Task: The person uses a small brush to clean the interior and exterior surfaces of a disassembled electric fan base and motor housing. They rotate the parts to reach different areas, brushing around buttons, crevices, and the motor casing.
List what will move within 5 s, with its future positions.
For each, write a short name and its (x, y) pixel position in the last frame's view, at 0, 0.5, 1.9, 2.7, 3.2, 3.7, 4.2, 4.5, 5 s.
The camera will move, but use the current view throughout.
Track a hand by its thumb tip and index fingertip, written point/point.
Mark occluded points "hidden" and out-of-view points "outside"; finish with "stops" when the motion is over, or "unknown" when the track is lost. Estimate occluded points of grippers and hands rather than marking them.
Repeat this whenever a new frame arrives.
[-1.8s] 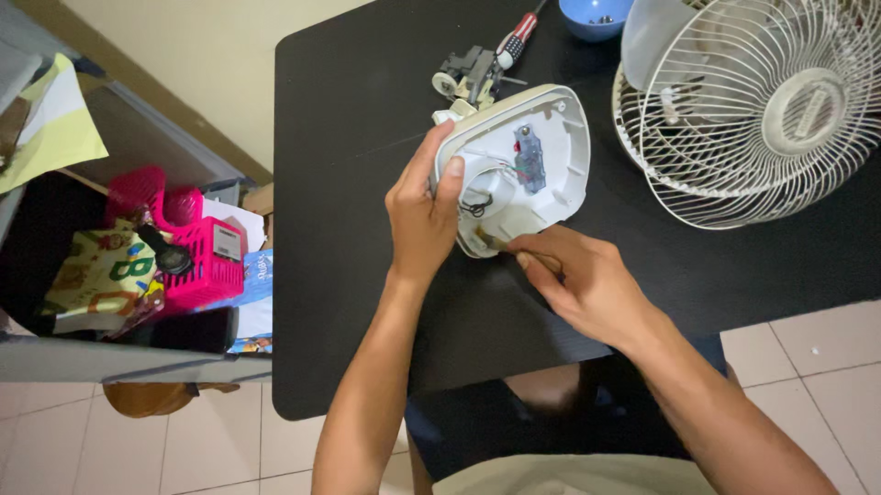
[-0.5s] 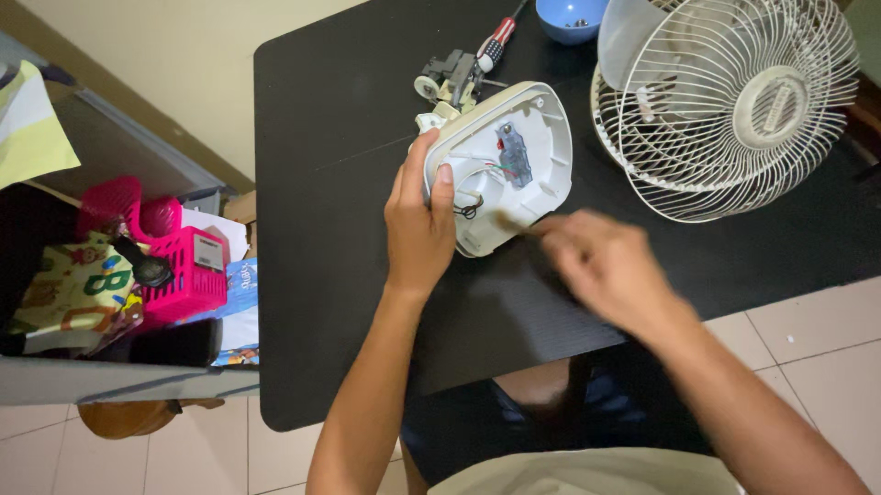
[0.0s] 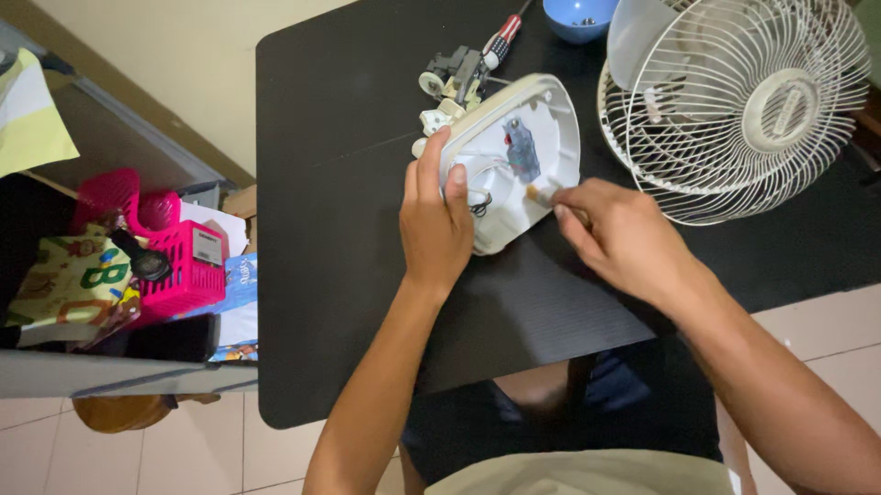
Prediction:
white plastic fan base: (511, 162) (516, 174) (506, 172) (508, 175) (511, 183) (515, 181) stops
small wooden-handled brush: (560, 205) (582, 211) (567, 203) (582, 191) (609, 230) (584, 219) (581, 157) (559, 166) (556, 180)
right hand: (565, 206)/(561, 191) (586, 226)/(583, 215) (568, 217)/(567, 208) (584, 207)/(584, 195) (617, 223)/(616, 219) (586, 222)/(586, 211) (592, 182)/(590, 162) (582, 190)/(576, 175) (548, 183)/(541, 167)

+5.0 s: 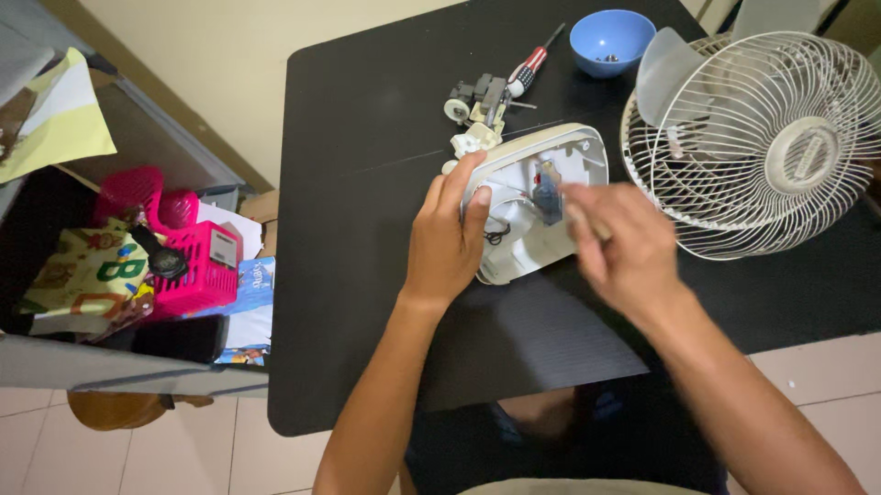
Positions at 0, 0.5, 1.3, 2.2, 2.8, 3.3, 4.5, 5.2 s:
small wooden-handled brush: (575, 206) (547, 208) (555, 199) (607, 183) (595, 241) (563, 247) (583, 291) (572, 275)
left hand: (483, 190)/(480, 155) (484, 190)/(479, 154) (482, 192)/(475, 155) (483, 188)/(478, 155) (479, 190)/(471, 156) (491, 199)/(475, 155) (458, 208)/(468, 156) (460, 206)/(469, 152)
right hand: (567, 209)/(562, 193) (555, 218)/(548, 203) (578, 226)/(557, 201) (620, 207)/(621, 189) (608, 263)/(604, 238) (581, 277)/(580, 255) (606, 306)/(597, 287) (594, 290)/(586, 269)

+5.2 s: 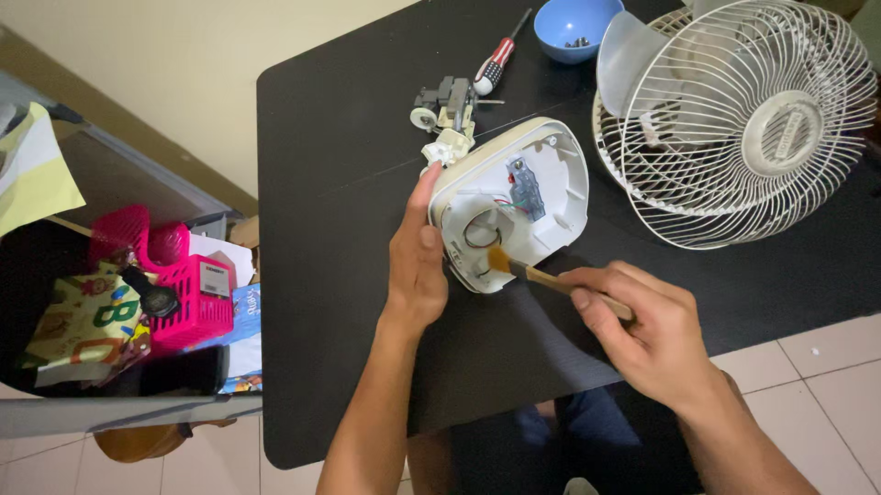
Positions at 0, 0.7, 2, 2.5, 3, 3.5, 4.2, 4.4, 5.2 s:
small wooden-handled brush: (556, 283) (581, 216) (596, 262) (560, 286) (599, 260) (598, 271) (511, 307) (498, 284) (620, 175)
left hand: (425, 228)/(435, 164) (438, 210)/(436, 165) (428, 207)/(426, 167) (442, 211)/(436, 170) (442, 212)/(435, 173) (444, 213)/(433, 171) (447, 214)/(438, 175) (450, 212)/(443, 174) (440, 209)/(437, 172)
right hand: (580, 298)/(570, 276) (607, 240)/(602, 221) (612, 279)/(606, 264) (572, 295)/(563, 281) (619, 274)/(613, 259) (614, 279)/(608, 264) (525, 320)/(516, 304) (523, 315)/(513, 296) (642, 192)/(639, 186)

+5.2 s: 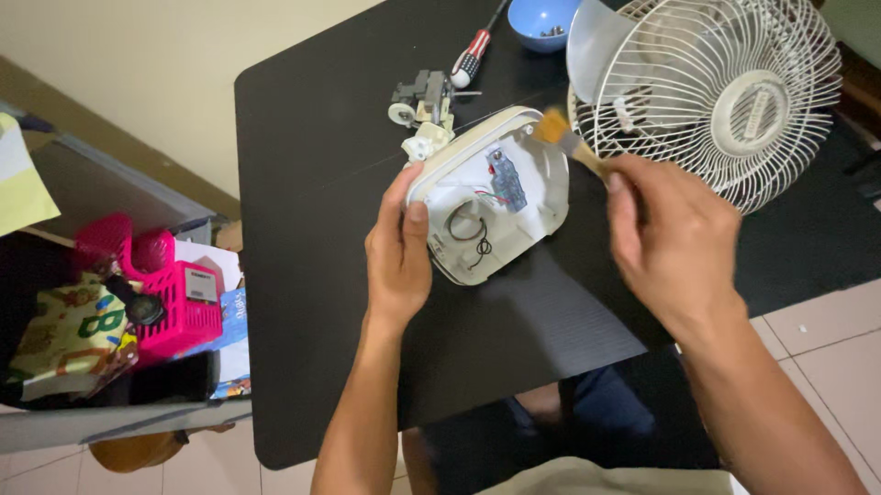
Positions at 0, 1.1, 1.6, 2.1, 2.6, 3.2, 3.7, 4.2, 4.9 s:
white plastic fan base: (489, 194) (480, 214) (475, 212) (486, 230) (480, 238) (477, 233) (477, 234) (479, 251) (473, 239)
small wooden-handled brush: (592, 161) (607, 277) (561, 235) (518, 227) (503, 230) (518, 246) (567, 338) (623, 377) (603, 196)
grey fan motor assembly: (423, 103) (423, 103) (423, 103) (431, 109) (427, 101) (386, 52) (419, 14) (532, 101) (567, 213)
left hand: (417, 202)/(414, 166) (423, 208)/(414, 176) (370, 163)/(396, 166) (435, 132)/(418, 150) (444, 140)/(438, 151) (408, 112)/(387, 97) (441, 122)/(386, 62) (493, 180)/(480, 129) (499, 213)/(507, 177)
right hand: (614, 177)/(612, 171) (632, 288)/(624, 271) (602, 264)/(585, 245) (558, 257)/(534, 242) (514, 279)/(507, 239) (518, 287)/(513, 251) (589, 350)/(582, 340) (677, 347)/(669, 335) (623, 278)/(624, 237)

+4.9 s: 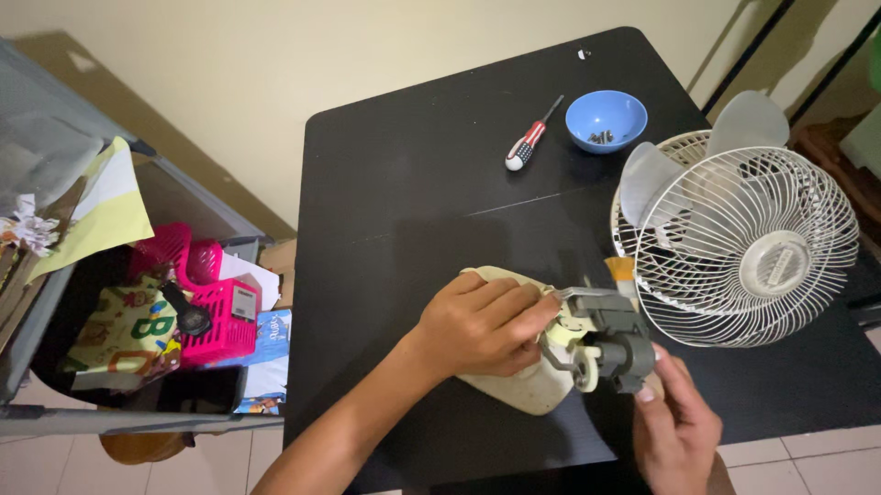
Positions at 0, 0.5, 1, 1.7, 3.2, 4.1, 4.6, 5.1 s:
white plastic fan base: (512, 346) (508, 344) (482, 328) (468, 321) (473, 312) (464, 317) (449, 316) (455, 317)
small wooden-handled brush: (633, 302) (600, 304) (568, 233) (559, 200) (517, 266) (489, 318) (437, 333) (449, 350)
grey fan motor assembly: (602, 337) (580, 331) (538, 270) (528, 246) (503, 222) stops
left hand: (538, 322)/(553, 301) (515, 333)/(532, 290) (494, 299)/(485, 247) (453, 308)/(428, 241) (447, 299)/(423, 257) (439, 299)/(420, 261) (424, 301)/(414, 263) (431, 303)/(415, 268)
right hand: (642, 387)/(648, 346) (626, 366)/(618, 329) (558, 303)/(569, 247) (545, 252)/(555, 214) (556, 283)/(546, 250) (523, 335)/(523, 312) (451, 361)/(437, 347) (457, 363)/(444, 354)

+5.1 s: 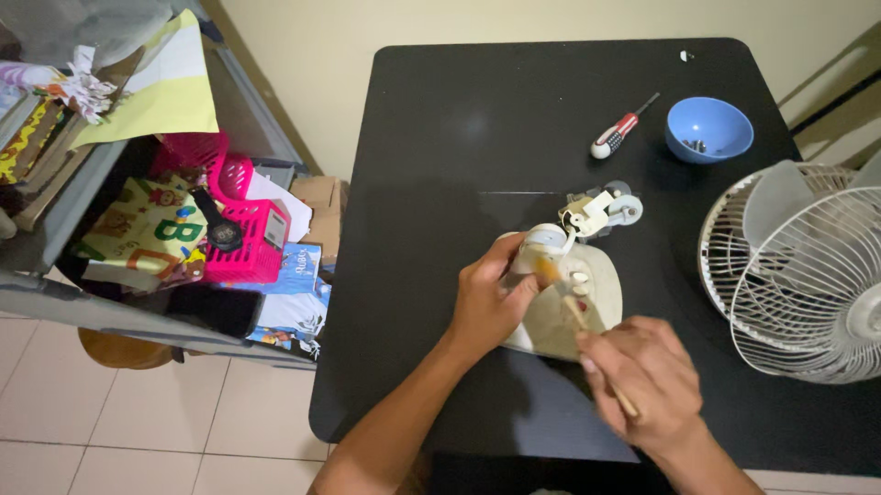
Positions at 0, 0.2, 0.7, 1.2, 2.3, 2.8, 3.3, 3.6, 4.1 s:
white plastic fan base: (562, 296) (567, 297) (560, 304) (569, 298) (564, 297) (565, 296) (571, 298) (583, 314) (576, 305)
small wooden-handled brush: (581, 327) (576, 330) (547, 337) (534, 334) (601, 325) (595, 346) (629, 308) (649, 319) (648, 314)
left hand: (537, 276)/(529, 236) (541, 279)/(536, 238) (540, 294)/(531, 251) (515, 313)/(526, 274) (504, 323)/(519, 264) (504, 325)/(521, 265) (520, 315)/(527, 257) (561, 283)/(556, 244) (552, 282)/(544, 238)
right hand: (581, 342)/(582, 329) (578, 351)/(577, 340) (542, 367)/(535, 350) (537, 389)/(522, 348) (604, 366)/(593, 350) (610, 371)/(601, 350) (642, 344)/(634, 325) (656, 328)/(642, 307) (651, 332)/(646, 313)

